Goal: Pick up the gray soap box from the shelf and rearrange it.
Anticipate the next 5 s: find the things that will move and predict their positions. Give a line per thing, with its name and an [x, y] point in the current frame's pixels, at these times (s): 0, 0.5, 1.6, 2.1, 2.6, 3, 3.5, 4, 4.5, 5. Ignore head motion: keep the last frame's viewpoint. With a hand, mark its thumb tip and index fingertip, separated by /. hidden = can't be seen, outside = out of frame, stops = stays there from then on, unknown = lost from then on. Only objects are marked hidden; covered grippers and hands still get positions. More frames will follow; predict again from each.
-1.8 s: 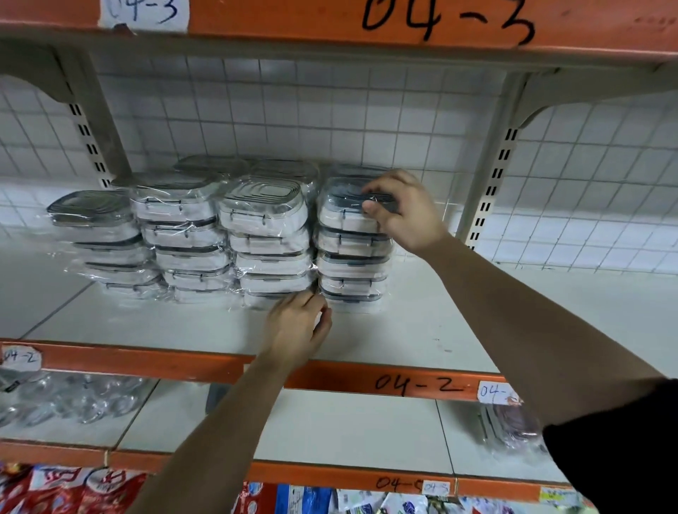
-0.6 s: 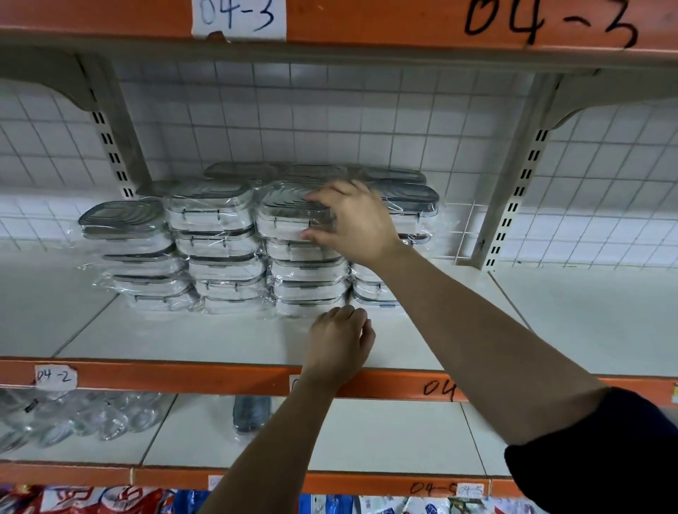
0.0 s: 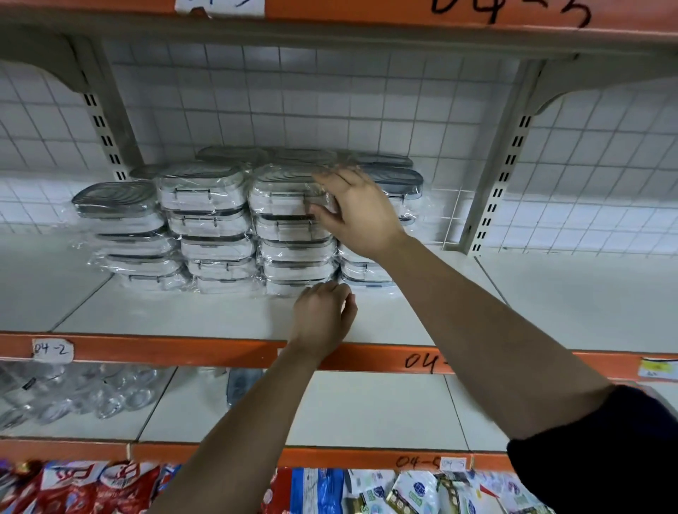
gray soap box: [244, 383] [244, 383] [236, 387] [264, 391] [307, 414] [352, 447] [531, 493] [571, 347] [544, 291] [533, 281]
gray soap box: hidden hidden hidden [241, 393] [253, 394] [291, 430] [369, 441] [449, 339] [461, 283] [433, 249]
left hand: [347, 297]/[340, 308] [321, 379]/[317, 380] [204, 442]/[208, 439] [241, 416]/[240, 401] [265, 411]/[252, 398] [296, 461]/[285, 432] [381, 490]/[360, 444] [451, 365]/[432, 326] [470, 298]/[447, 280] [436, 281]/[429, 263]
right hand: [314, 207]/[317, 179] [376, 333]/[367, 317] [227, 411]/[242, 389] [264, 404]/[279, 392] [307, 429]/[322, 416] [351, 466]/[364, 444] [510, 506]/[512, 463] [560, 357]/[553, 334] [541, 304]/[540, 295] [524, 291]/[534, 288]

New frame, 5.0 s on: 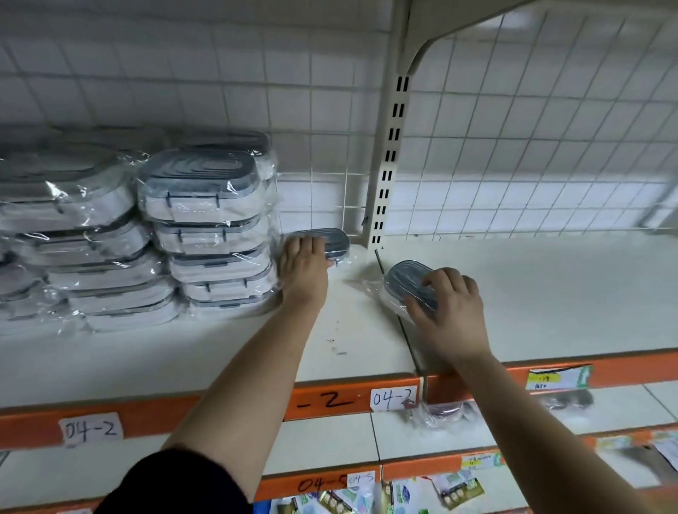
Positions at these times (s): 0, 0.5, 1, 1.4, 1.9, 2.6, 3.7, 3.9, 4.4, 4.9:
gray soap box: [411, 289] [412, 288] [384, 268] [319, 227] [312, 228] [318, 228] stops
gray soap box: [68, 389] [68, 389] [68, 389] [68, 389] [68, 389] [68, 389] [68, 389] [68, 389] [65, 389] [51, 460]
gray soap box: [184, 374] [184, 374] [184, 374] [184, 374] [184, 374] [184, 374] [184, 374] [184, 374] [192, 393] [198, 433]
left hand: [327, 284]/[316, 264] [315, 253]/[314, 230] [306, 315]/[297, 316] [282, 310]/[277, 319] [283, 312]/[278, 321] [259, 477]/[255, 473] [76, 440]/[74, 407] [78, 408]/[72, 378] [83, 400]/[64, 394] [62, 478]/[54, 444]
right hand: [409, 298]/[425, 291] [410, 300]/[424, 285] [385, 282]/[398, 268] [318, 242]/[331, 228] [319, 245]/[322, 225] [299, 411]/[297, 393] [173, 430]/[184, 396] [157, 409]/[170, 376] [171, 413]/[191, 397] [181, 463]/[197, 431]

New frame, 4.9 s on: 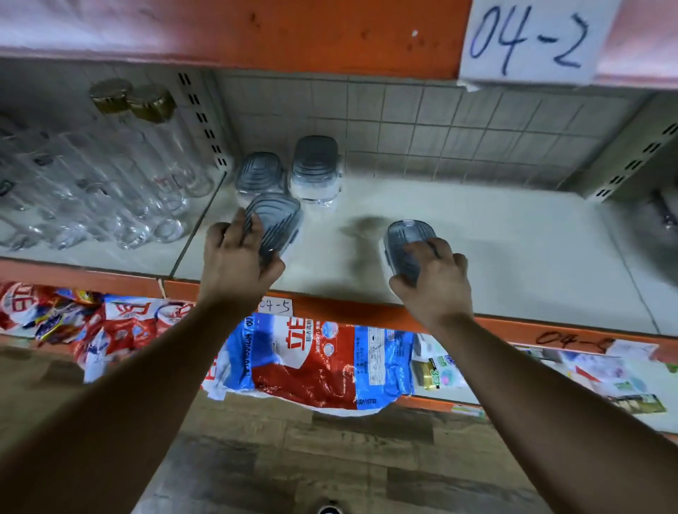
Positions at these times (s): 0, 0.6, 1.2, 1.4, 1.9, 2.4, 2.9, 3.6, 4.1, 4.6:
gray soap box: [271, 225] [611, 388] hidden hidden outside outside outside stops
gray soap box: [409, 250] outside outside outside outside outside outside outside outside outside
left hand: [278, 252]/[253, 221] [594, 484]/[488, 333] unknown
right hand: [397, 276]/[409, 247] outside unknown

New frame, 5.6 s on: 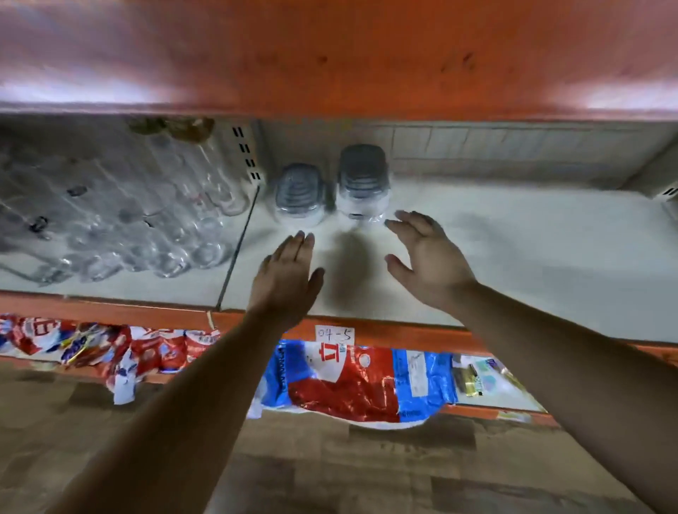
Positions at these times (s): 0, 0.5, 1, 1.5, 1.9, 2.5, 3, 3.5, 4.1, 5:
gray soap box: [300, 195] [294, 201] [301, 242] [347, 266] [579, 360] hidden hidden hidden outside outside
gray soap box: [362, 174] [360, 182] [386, 221] [470, 279] outside hidden hidden outside outside hidden
left hand: [319, 264]/[306, 225] [319, 228]/[298, 209] [320, 268]/[291, 244] [361, 292]/[338, 268] [594, 421]/[529, 356] unknown
right hand: [388, 257]/[390, 221] [342, 206]/[362, 183] [379, 249]/[395, 220] [463, 312]/[474, 281] outside unknown

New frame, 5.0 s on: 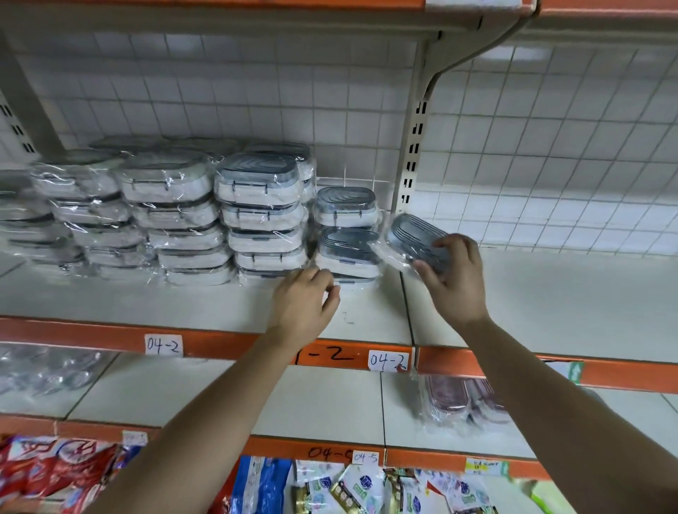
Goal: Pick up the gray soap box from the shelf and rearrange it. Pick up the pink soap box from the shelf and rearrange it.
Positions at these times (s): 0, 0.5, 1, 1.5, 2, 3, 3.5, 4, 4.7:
gray soap box: [415, 244] [344, 229] [340, 230] [351, 234] stops
gray soap box: [189, 343] [189, 343] [189, 343] [189, 343] [189, 343] [189, 343] [224, 362] [299, 395] [346, 407]
left hand: [332, 285]/[325, 293] [324, 303]/[317, 316] [325, 304]/[319, 316] [308, 331]/[300, 333] [206, 457]/[202, 457] [201, 363]/[197, 339] [228, 382]/[217, 373] [301, 417]/[292, 389] [347, 428]/[333, 394]
right hand: [418, 260]/[431, 249] [346, 245]/[356, 221] [346, 264]/[353, 221] [370, 301]/[372, 271] [313, 437]/[310, 417] [270, 420]/[266, 407] [301, 423]/[302, 415] [386, 422]/[395, 404] [434, 404]/[449, 396]

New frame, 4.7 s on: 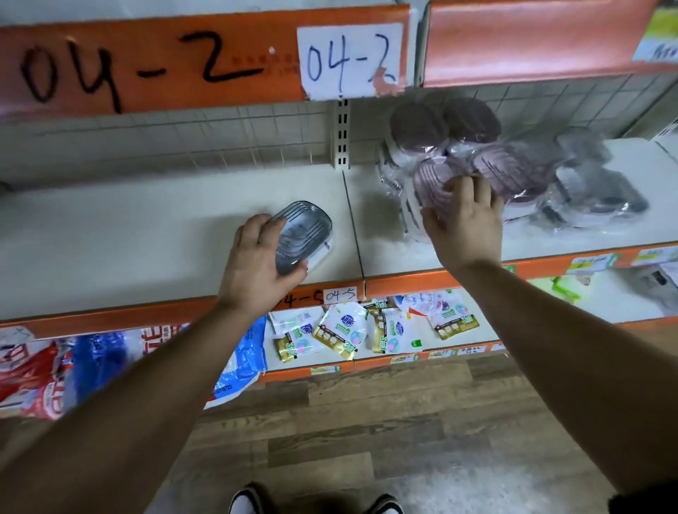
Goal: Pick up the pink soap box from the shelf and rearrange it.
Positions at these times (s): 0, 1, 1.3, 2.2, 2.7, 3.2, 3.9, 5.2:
gray soap box: [301, 236] hidden hidden hidden outside outside outside hidden
pink soap box: [443, 187] outside outside outside outside outside outside outside
left hand: [305, 261]/[280, 224] [272, 261]/outside [147, 4]/outside unknown
right hand: [429, 207]/[449, 194] outside outside outside outside outside outside [600, 227]/[578, 207]

